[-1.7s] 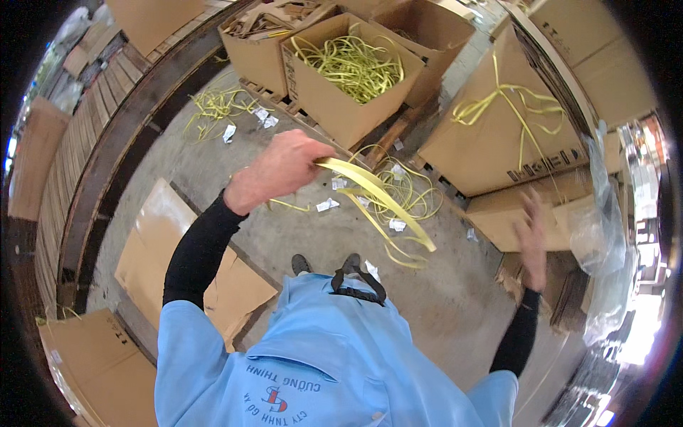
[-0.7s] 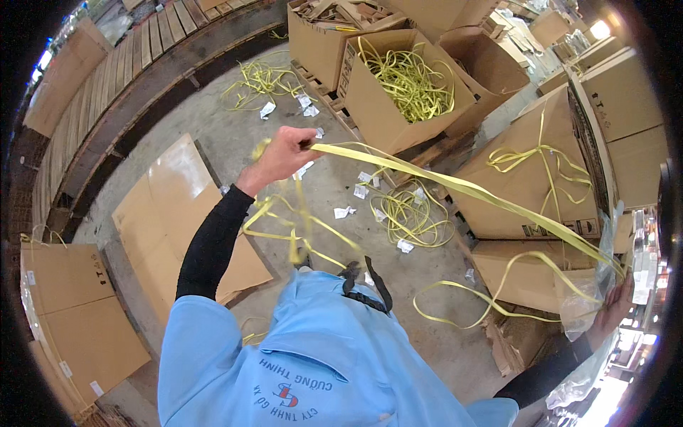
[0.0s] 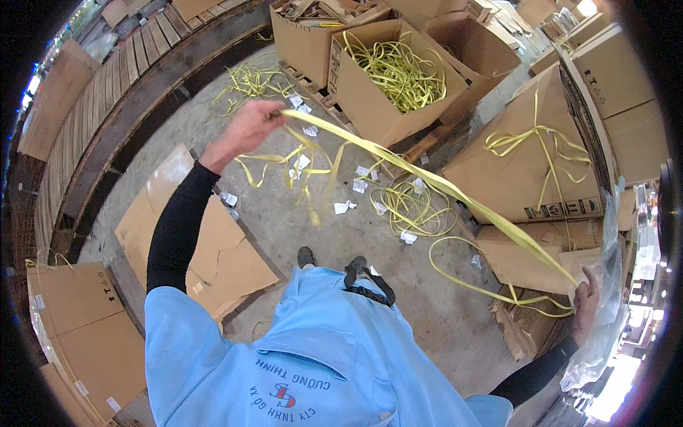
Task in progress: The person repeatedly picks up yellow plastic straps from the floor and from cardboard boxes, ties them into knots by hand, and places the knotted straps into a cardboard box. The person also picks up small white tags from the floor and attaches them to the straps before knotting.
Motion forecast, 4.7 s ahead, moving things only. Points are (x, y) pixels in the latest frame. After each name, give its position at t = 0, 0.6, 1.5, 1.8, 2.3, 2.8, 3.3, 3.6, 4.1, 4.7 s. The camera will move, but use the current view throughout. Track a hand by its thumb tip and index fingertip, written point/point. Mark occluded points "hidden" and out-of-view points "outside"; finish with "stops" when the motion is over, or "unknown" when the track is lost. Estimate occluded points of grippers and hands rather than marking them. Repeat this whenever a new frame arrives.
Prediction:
knotted yellow plastic strap bundle: (411, 171) (377, 105) (397, 105) (400, 152) (354, 207) (361, 218) (357, 240) (353, 243) (346, 269) (336, 287)
left hand: (282, 120)/(282, 113) (256, 78)/(251, 69) (167, 123)/(167, 115) (194, 156)/(195, 140) (317, 183)/(332, 177) (334, 231)/(328, 231) (343, 248)/(306, 247) (341, 249)/(306, 251) (338, 278)/(322, 275) (324, 294)/(322, 289)
right hand: (581, 283)/(585, 270) (550, 256)/(568, 228) (518, 157)/(510, 157) (504, 178)/(483, 179) (401, 236)/(391, 217) (370, 244)/(372, 204) (364, 255)/(369, 242) (358, 263)/(355, 253) (359, 282)/(359, 273) (353, 303)/(347, 293)

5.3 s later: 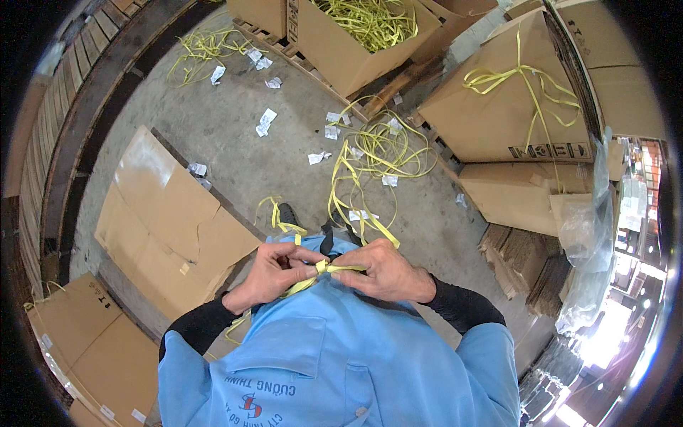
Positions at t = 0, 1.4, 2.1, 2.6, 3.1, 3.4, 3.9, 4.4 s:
knotted yellow plastic strap bundle: (322, 266) (322, 269) (329, 268) (320, 269) (324, 269) (319, 268) (321, 256) (316, 238)
left hand: (314, 272)/(316, 265) (321, 278)/(322, 268) (325, 275)/(322, 269) (315, 276)/(312, 273) (316, 277)/(316, 270) (315, 278)/(302, 275) (312, 271)/(304, 267) (310, 244)/(302, 243)
right hand: (339, 278)/(333, 267) (339, 282)/(344, 276) (348, 279)/(345, 272) (335, 275)/(341, 273) (340, 280)/(349, 274) (330, 282)/(336, 275) (333, 268)/(331, 261) (328, 239)/(330, 243)

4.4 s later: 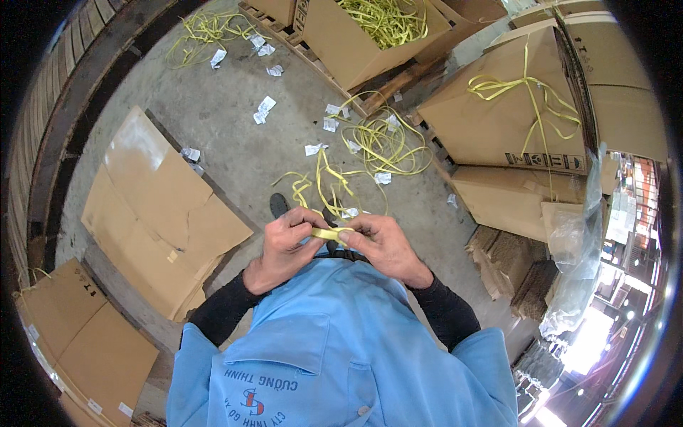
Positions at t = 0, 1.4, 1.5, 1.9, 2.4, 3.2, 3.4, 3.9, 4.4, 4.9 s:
knotted yellow plastic strap bundle: (329, 232) (318, 204) (327, 212) (317, 218) (328, 228) (336, 206) (344, 204) (348, 213) (299, 184) (193, 138)
left hand: (322, 237)/(315, 236) (301, 202)/(293, 198) (306, 217)/(299, 215) (299, 209)/(283, 209) (295, 224)/(297, 215) (268, 216)/(271, 216) (270, 212)/(280, 216) (198, 196)/(201, 204) (118, 149)/(118, 163) (146, 98)/(161, 105)
right hand: (342, 233)/(342, 238) (372, 221)/(339, 206) (365, 205)/(324, 215) (337, 235)/(325, 243) (347, 249)/(334, 216) (487, 188)/(477, 189) (524, 187)/(521, 167) (557, 192)/(556, 194) (578, 270)/(582, 269) (483, 270)/(473, 280)

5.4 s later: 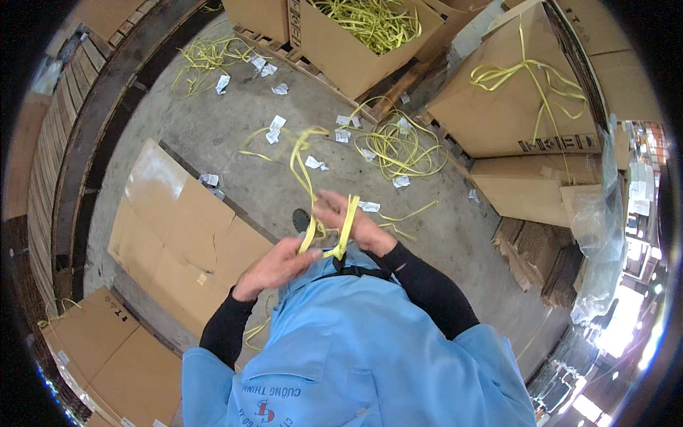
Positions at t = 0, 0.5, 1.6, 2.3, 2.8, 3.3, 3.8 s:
knotted yellow plastic strap bundle: (323, 222) (269, 255) (167, 52) outside outside outside outside
left hand: (321, 254)/(320, 258) (227, 270)/(218, 246) (94, 16)/outside unknown
right hand: (320, 209)/(322, 194) (302, 287)/(276, 263) outside outside outside unknown

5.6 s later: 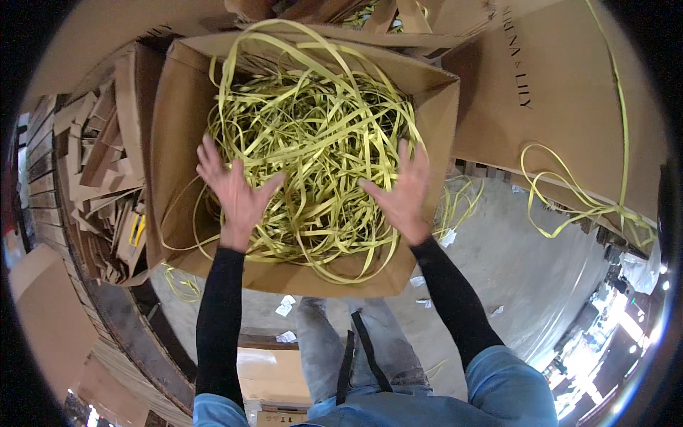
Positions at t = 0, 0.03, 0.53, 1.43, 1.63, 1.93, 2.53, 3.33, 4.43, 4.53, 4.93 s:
knotted yellow plastic strap bundle: (315, 133) (315, 133) (306, 147) (312, 156) hidden hidden hidden hidden hidden hidden hidden
looped yellow plastic strap with tags: (456, 203) (456, 203) (456, 203) (456, 203) (456, 203) (435, 221) (518, 328) outside outside outside (471, 423)
small white paper tag: (447, 237) (447, 237) (447, 237) (447, 237) (447, 237) (402, 247) (426, 352) (442, 344) (504, 321) stops
left hand: (282, 189)/(243, 172) (287, 175)/(251, 160) (290, 164)/(270, 150) (320, 324)/(311, 310) (328, 335)/(317, 325) (331, 340)/(321, 332) (424, 351)/(419, 349) (384, 419)/(384, 417) outside outside outside
right hand: (363, 190)/(401, 153) (350, 180)/(388, 145) (306, 154)/(326, 125) (414, 269)/(419, 263) (401, 257)/(405, 247) (394, 252)/(396, 249) (422, 362)/(415, 356) outside outside outside (499, 396)/(503, 384)

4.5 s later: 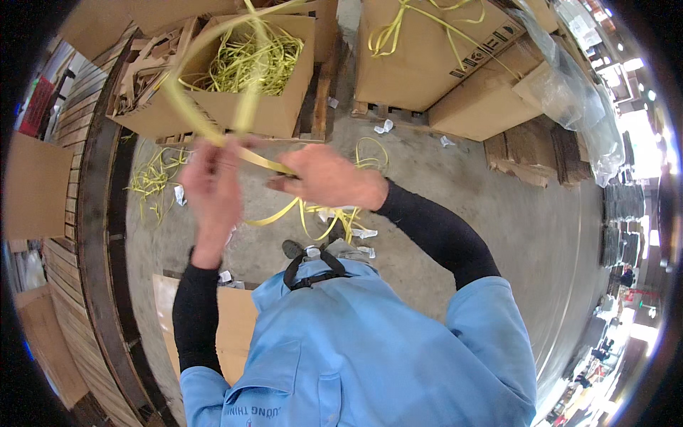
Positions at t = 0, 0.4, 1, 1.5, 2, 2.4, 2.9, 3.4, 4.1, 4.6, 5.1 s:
looped yellow plastic strap with tags: (293, 176) (356, 163) (315, 181) (336, 181) (338, 188) (311, 185) (320, 190) (338, 197) (338, 201) (352, 192) (345, 157)
white paper tag with handwriting: (323, 213) (353, 216) (333, 183) (270, 190) (297, 174) (263, 184) (284, 183) (192, 182) hidden hidden hidden
white printed paper tag: hidden hidden hidden hidden hidden hidden hidden (357, 164) (297, 181) (211, 168) hidden
left hand: (205, 141)/(205, 134) (47, 183)/(46, 178) (313, 205)/(284, 167) (290, 192)/(273, 182) (299, 202)/(273, 199) (265, 201)/(268, 204) (278, 210)/(283, 209) (185, 198)/(172, 179) (311, 200)/(318, 201) (221, 180)/(227, 187) (295, 175)/(274, 170)
right hand: (285, 181)/(295, 174) (389, 145)/(398, 150) (335, 130)/(293, 155) (303, 187)/(278, 173) (295, 215)/(297, 211) (295, 221)/(297, 211) (294, 225)/(299, 221) (363, 202)/(369, 204) (322, 226)/(331, 227) (411, 154)/(385, 166) (552, 6)/(556, 2)

